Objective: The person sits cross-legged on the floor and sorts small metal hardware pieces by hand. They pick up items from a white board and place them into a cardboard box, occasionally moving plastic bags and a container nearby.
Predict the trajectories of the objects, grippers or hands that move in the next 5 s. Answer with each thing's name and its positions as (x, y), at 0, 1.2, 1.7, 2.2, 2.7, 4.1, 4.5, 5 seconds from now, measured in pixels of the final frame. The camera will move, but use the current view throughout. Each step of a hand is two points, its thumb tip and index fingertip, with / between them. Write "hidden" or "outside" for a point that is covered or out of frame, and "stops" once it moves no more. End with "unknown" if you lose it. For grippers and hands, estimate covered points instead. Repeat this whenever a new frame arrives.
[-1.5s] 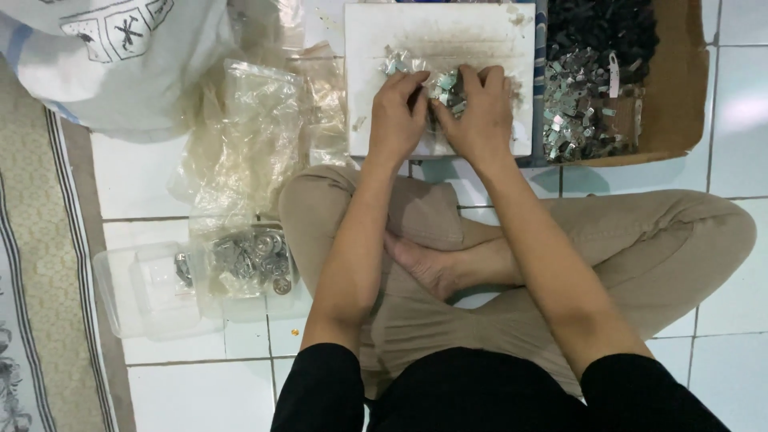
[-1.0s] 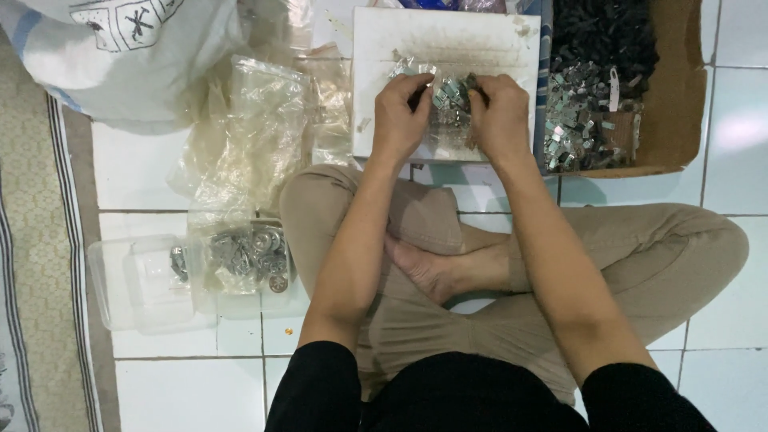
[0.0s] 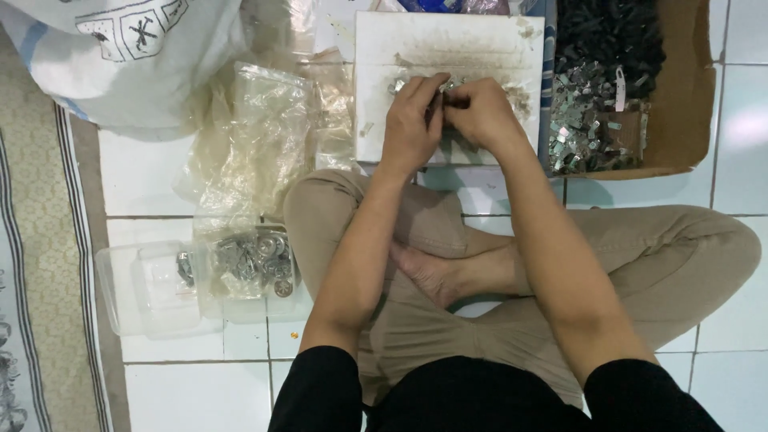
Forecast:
small clear plastic bag of metal pieces: (439, 89) (400, 82) (419, 80) (415, 76) (434, 76) (433, 85) (420, 88) (432, 98)
left hand: (436, 99)/(448, 75) (406, 79)/(410, 58) (427, 86)/(431, 69) (430, 88)/(431, 72) (428, 88)/(430, 63) (436, 91)/(439, 69) (435, 84)/(437, 52) (466, 111)/(449, 54)
right hand: (449, 108)/(448, 122) (468, 76)/(469, 65) (453, 108)/(446, 85) (465, 93)/(459, 72) (439, 83)/(449, 62) (458, 77)/(458, 90) (464, 78)/(459, 87) (454, 70)/(460, 83)

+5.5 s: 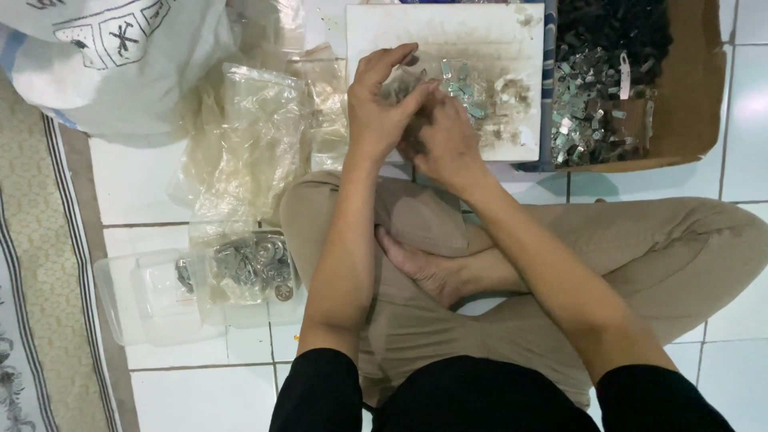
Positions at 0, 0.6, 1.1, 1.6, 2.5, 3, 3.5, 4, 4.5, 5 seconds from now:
small clear plastic bag of metal pieces: (402, 84) (410, 83) (414, 85) (414, 87) (411, 85) (411, 89) (414, 84) (414, 90) (417, 86) (420, 88)
bunch of small silver metal pieces: (461, 89) (459, 98) (444, 110) (445, 104) (447, 102) (460, 105) (461, 99) (449, 109) (441, 117) (430, 127)
left hand: (433, 84)/(416, 46) (438, 86)/(419, 51) (437, 91)/(421, 51) (442, 93)/(424, 54) (434, 90)/(417, 52) (433, 89)/(420, 54) (435, 88)/(422, 55) (436, 89)/(424, 56) (436, 92)/(420, 55) (443, 92)/(427, 57)
right hand: (404, 142)/(400, 112) (432, 112)/(452, 61) (462, 91)/(454, 81) (455, 55)/(444, 53) (463, 84)/(474, 46) (463, 123)/(464, 77) (465, 116)/(472, 68) (455, 119)/(447, 82) (460, 116)/(452, 99) (474, 55)/(476, 34)

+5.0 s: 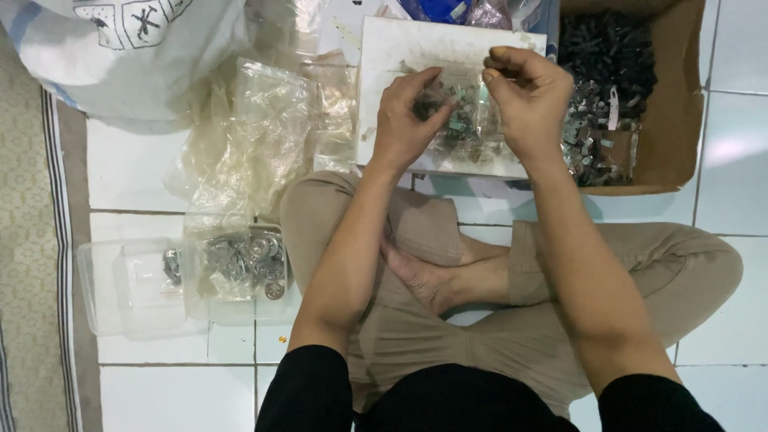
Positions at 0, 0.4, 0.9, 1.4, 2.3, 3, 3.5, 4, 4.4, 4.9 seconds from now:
bunch of small silver metal pieces: (462, 122) (462, 122) (448, 120) (446, 125) (452, 134) (452, 134) (452, 134) (473, 127) (466, 125) (460, 129)
left hand: (453, 104)/(441, 70) (447, 101)/(440, 71) (437, 96)/(429, 61) (438, 98)/(429, 63) (445, 100)/(434, 67) (446, 107)/(436, 67) (445, 97)/(432, 61) (446, 101)/(437, 66) (446, 100)/(436, 68) (451, 105)/(442, 72)
right hand: (487, 72)/(491, 53) (448, 82)/(441, 64) (433, 121)/(448, 80) (460, 126)/(452, 102) (485, 88)/(481, 84) (450, 89)/(450, 81) (479, 115)/(486, 87) (469, 135)/(475, 116) (469, 137)/(471, 130) (481, 93)/(486, 100)

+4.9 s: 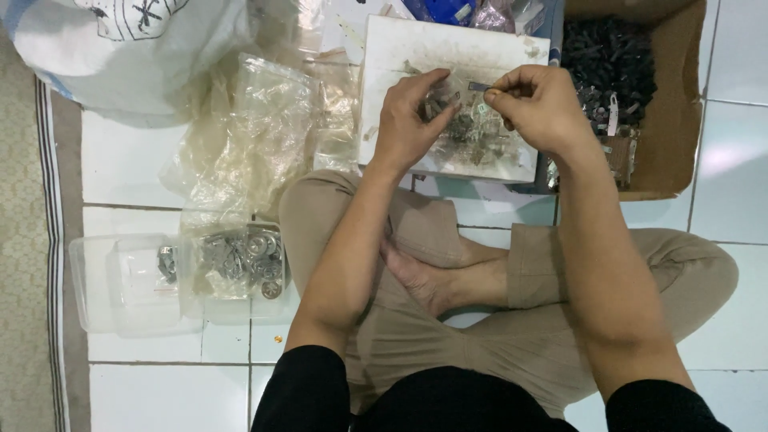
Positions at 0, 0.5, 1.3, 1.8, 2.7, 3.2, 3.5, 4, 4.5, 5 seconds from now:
small clear plastic bag of metal pieces: (437, 101) (440, 100) (433, 98) (415, 86) (427, 93) (415, 85) stops
bunch of small silver metal pieces: (468, 130) (468, 130) (468, 130) (456, 119) (444, 132) (448, 114) (448, 121) stops
left hand: (456, 106)/(448, 72) (453, 108)/(448, 73) (453, 103)/(442, 69) (439, 87)/(422, 55) (444, 99)/(432, 62) (438, 88)/(418, 53) (439, 90)/(423, 56) stops
right hand: (487, 94)/(492, 102) (465, 86)/(470, 92) (474, 77)/(469, 78) (473, 123)/(471, 117) (454, 74)/(449, 67) (457, 108)/(446, 74) (454, 101)/(452, 85) (457, 94)/(448, 63) (464, 97)/(454, 91) (456, 111)/(451, 86)

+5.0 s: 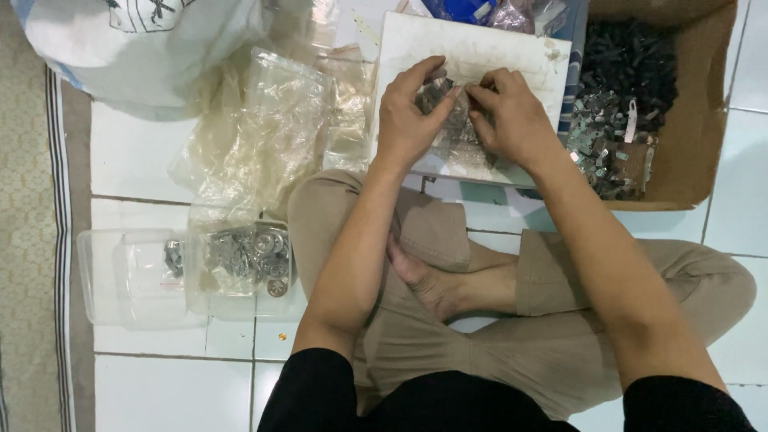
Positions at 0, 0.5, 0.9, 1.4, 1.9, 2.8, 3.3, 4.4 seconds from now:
small clear plastic bag of metal pieces: (434, 91) (436, 93) (449, 97) (447, 97) (450, 100) (483, 134) (458, 127) (482, 145)
bunch of small silver metal pieces: (462, 125) (465, 122) (484, 127) (468, 83) hidden hidden hidden hidden
left hand: (457, 92)/(443, 58) (457, 93)/(443, 60) (467, 105)/(456, 66) (462, 107)/(457, 68) (471, 108)/(457, 65) (463, 123)/(477, 115) (421, 116)/(420, 106) (444, 138)/(448, 136)
right hand: (471, 113)/(467, 88) (475, 119)/(474, 107) (495, 80)/(486, 78) (472, 88)/(464, 92) (504, 81)/(483, 54) (502, 105)/(500, 81) (494, 146)/(491, 139) (483, 142)/(500, 110)

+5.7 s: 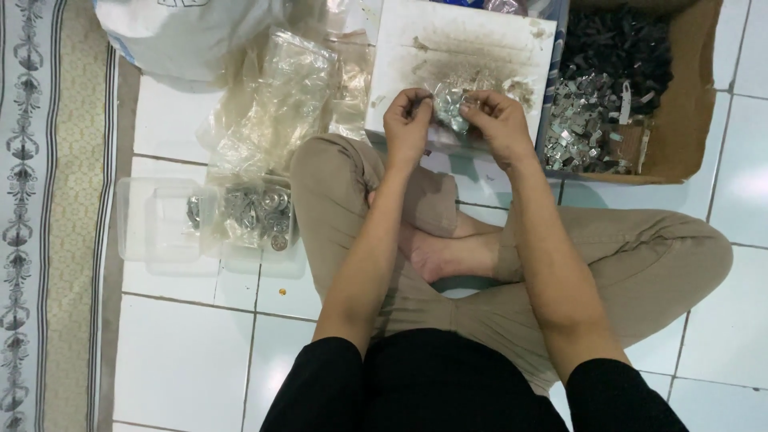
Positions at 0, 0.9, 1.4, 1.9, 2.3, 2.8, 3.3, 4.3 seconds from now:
small clear plastic bag of metal pieces: (449, 108) (414, 102) (177, 200) (178, 205) (170, 208) stops
left hand: (426, 102)/(429, 97) (372, 114)/(375, 115) (128, 234)/(125, 234) (160, 232)/(151, 227) (198, 179)/(160, 168) (541, 136)/(554, 115) (549, 139)/(557, 125) (567, 135)/(568, 134)
right hand: (459, 106)/(464, 96) (419, 100)/(418, 100) (139, 195)/(132, 196) (170, 213)/(161, 214) (210, 164)/(209, 165) (611, 120)/(611, 100) (583, 155)/(583, 129) (606, 148)/(594, 148)

